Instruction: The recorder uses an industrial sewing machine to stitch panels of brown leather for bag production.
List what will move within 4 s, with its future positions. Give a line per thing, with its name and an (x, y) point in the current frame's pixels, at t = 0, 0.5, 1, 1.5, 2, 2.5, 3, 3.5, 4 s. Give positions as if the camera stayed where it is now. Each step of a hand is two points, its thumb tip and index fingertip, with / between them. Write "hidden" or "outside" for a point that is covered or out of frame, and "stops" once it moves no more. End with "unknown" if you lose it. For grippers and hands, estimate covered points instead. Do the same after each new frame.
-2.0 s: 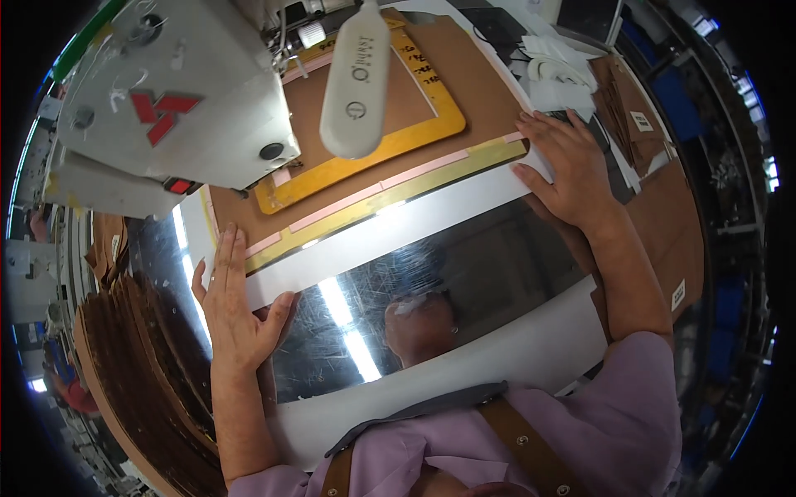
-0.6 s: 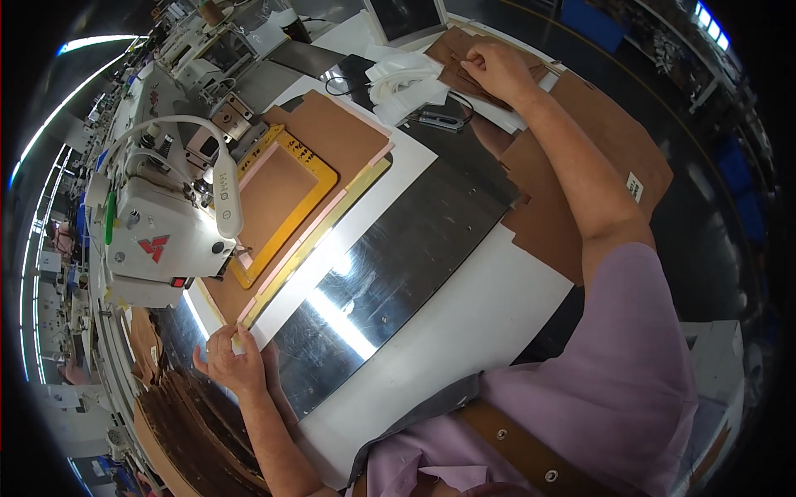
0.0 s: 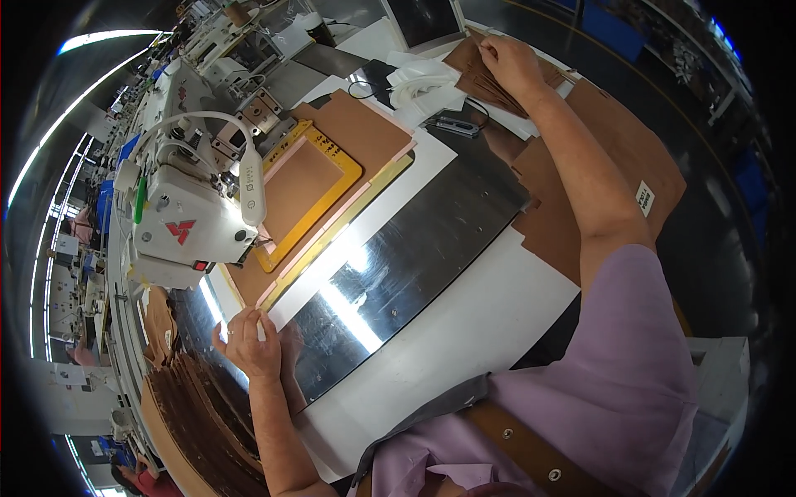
small brown pocket piece with white label: (479, 62) (380, 289) (345, 218) (317, 207) (304, 197) (304, 188) (303, 190) (302, 189) (287, 228)
left hand: (263, 314)/(257, 311) (337, 258)/(342, 252) (245, 263)/(244, 261) (220, 223)/(233, 208) (221, 214)/(236, 206) (242, 203)/(250, 198) (251, 199)/(252, 197) (257, 199)/(251, 201) (253, 214)/(251, 199)
right hand: (482, 51)/(484, 50) (334, 265)/(337, 247) (293, 203)/(302, 196) (282, 179)/(287, 173) (314, 141)/(320, 137) (310, 138)/(313, 135) (312, 135)/(316, 138) (310, 137)/(311, 131) (266, 216)/(261, 197)

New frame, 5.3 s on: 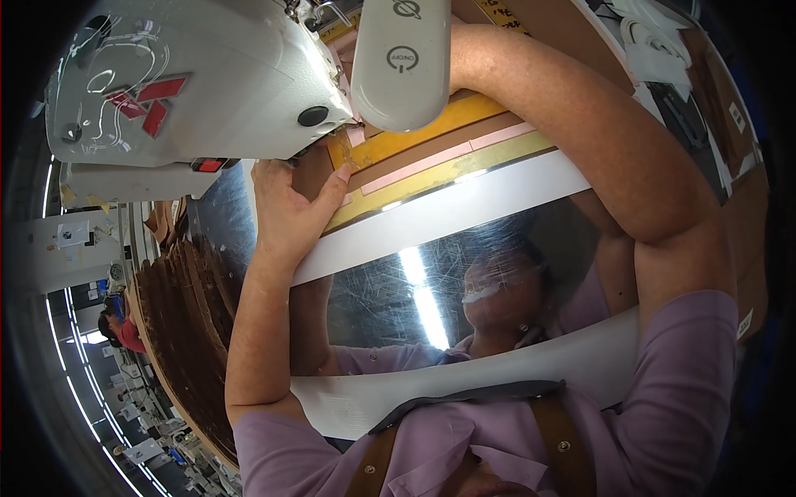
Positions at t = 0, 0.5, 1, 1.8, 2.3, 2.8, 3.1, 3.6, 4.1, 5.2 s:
small brown pocket piece with white label: (348, 72) (378, 89) (379, 85) (387, 82) (387, 77) (408, 95) (410, 94) (428, 110) (440, 137) (457, 162)
left hand: (345, 176)/(326, 137) (402, 190)/(376, 139) (400, 178)/(371, 136) (403, 179)/(382, 134) (416, 179)/(388, 125) (422, 169)/(384, 129) (425, 170)/(386, 127) (422, 222)/(388, 166) (442, 271)/(402, 205) (443, 211)/(408, 144)
right hand: (348, 59)/(353, 53) (354, 80)/(363, 86) (360, 86)/(360, 70) (365, 104)/(370, 53) (373, 97)/(374, 60) (370, 82)/(365, 55) (370, 74)/(369, 47) (382, 76)/(388, 68) (406, 108)/(389, 87) (479, 172)/(475, 104)

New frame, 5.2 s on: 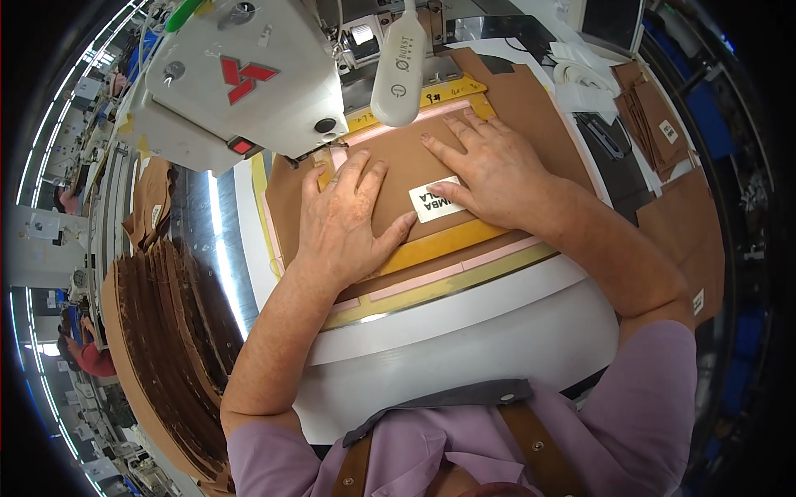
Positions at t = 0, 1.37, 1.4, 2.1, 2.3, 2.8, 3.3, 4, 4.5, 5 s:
small brown pocket piece with white label: (417, 180) (375, 193) (374, 194) (331, 210) (328, 212) (313, 222) (316, 218) (309, 222) (310, 218) (305, 209)
left hand: (404, 218)/(380, 164) (349, 233)/(332, 178) (348, 233)/(330, 178) (310, 236)/(292, 186) (313, 233)/(289, 184) (343, 207)/(342, 166) (348, 199)/(352, 153) (359, 213)/(355, 169) (365, 221)/(356, 176) (367, 211)/(351, 164)
right hand: (433, 188)/(433, 136) (417, 200)/(419, 141) (415, 201)/(417, 142) (376, 215)/(374, 153) (375, 219)/(374, 159) (361, 223)/(359, 163) (367, 227)/(364, 177) (405, 241)/(389, 225) (408, 259)/(407, 251) (404, 237)/(384, 221)

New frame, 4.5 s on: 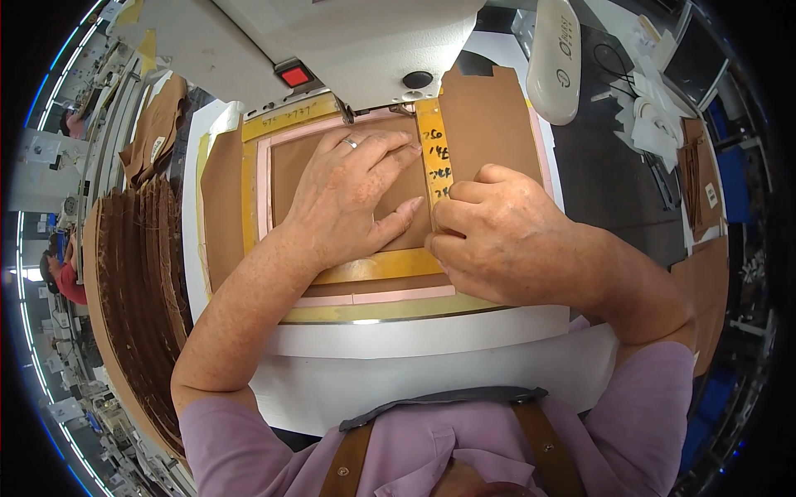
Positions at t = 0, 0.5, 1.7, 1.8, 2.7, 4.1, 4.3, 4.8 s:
small brown pocket piece with white label: (351, 189) (345, 175) (348, 112) (347, 111) (358, 86) (606, 196) (699, 304) (692, 335)
large brown panel: (361, 199) (361, 199) (361, 199) (361, 199) (348, 107) (557, 189) (658, 271) (662, 308)
left hand: (410, 204)/(411, 149) (415, 193)/(409, 134) (389, 142)/(384, 104) (397, 145)/(391, 109) (335, 147)/(294, 115) (467, 299)/(426, 308) (582, 392)/(578, 389) unknown
right hand: (455, 261)/(455, 251) (453, 234)/(436, 210) (441, 159)/(437, 112) (441, 158)/(440, 113) (443, 141)/(449, 107) (671, 155)/(660, 153) (748, 265)/(743, 245) (731, 289)/(733, 276)

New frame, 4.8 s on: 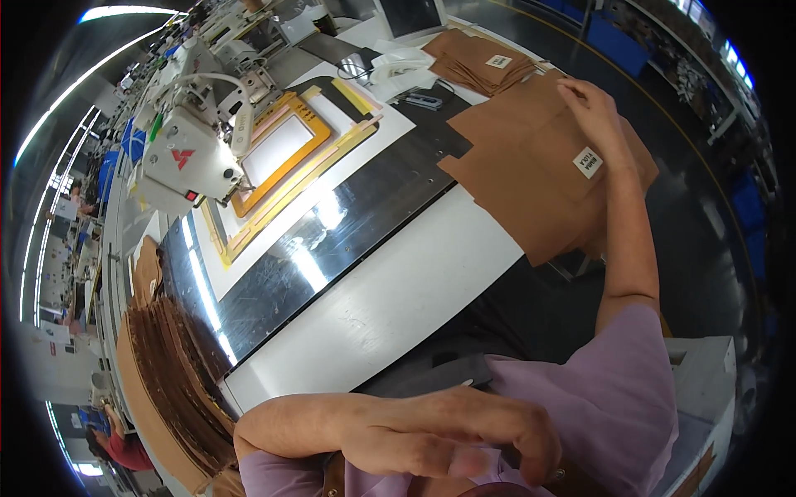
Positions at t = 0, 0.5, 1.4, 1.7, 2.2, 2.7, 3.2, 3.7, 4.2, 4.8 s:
thin white strip: hidden hidden hidden (412, 77) (413, 74) (305, 195) (292, 193) (298, 187) (302, 186) (306, 186)
left hand: (509, 447)/(525, 486) (356, 462)/(430, 488) (226, 469)/(376, 482) (157, 429)/(279, 490) (197, 333)/(269, 326) (294, 194)/(291, 195) (276, 220)/(257, 210) (302, 213)/(270, 200) stops
right hand: (562, 86)/(562, 78) (401, 83)/(406, 75) (394, 88)/(396, 87) (409, 83)/(414, 75) (414, 75)/(417, 75) (304, 188)/(307, 184) (312, 209)/(305, 175) (313, 202)/(313, 162) (312, 199)/(321, 158) (316, 185)/(332, 146)

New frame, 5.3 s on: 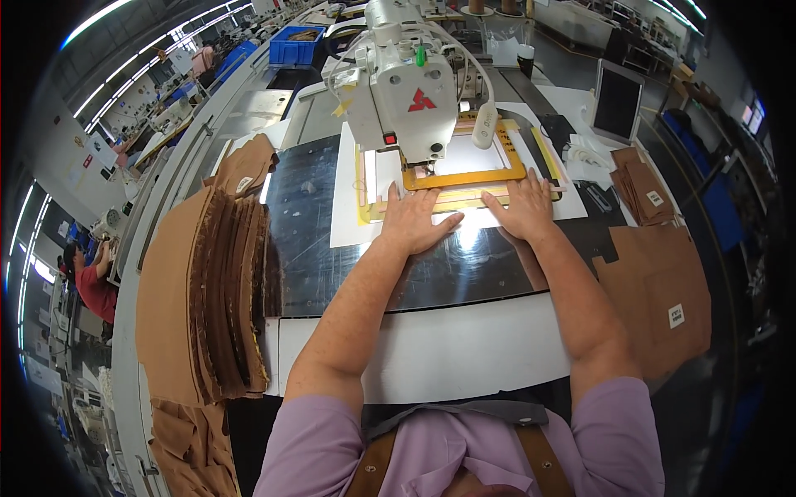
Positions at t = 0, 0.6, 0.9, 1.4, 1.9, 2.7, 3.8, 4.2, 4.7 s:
large brown panel: (168, 292) (168, 292) (176, 302) (195, 319) (460, 329) (495, 284) (481, 247) (470, 221) (475, 175)
left hand: (461, 216)/(433, 189) (362, 210)/(336, 194) (179, 260)/(172, 261) (185, 228)/(189, 225) (427, 298)/(417, 258) (417, 218)/(408, 231) (387, 201)/(378, 204) (370, 171)/(370, 161) (368, 163)/(368, 152)
right hand: (484, 195)/(511, 177) (505, 182)/(541, 167) (506, 180)/(529, 165) (480, 206)/(470, 214) (502, 204)/(485, 214) (556, 199)/(548, 192) (531, 170)/(531, 167) (508, 140)/(511, 136) (497, 101)/(501, 96)

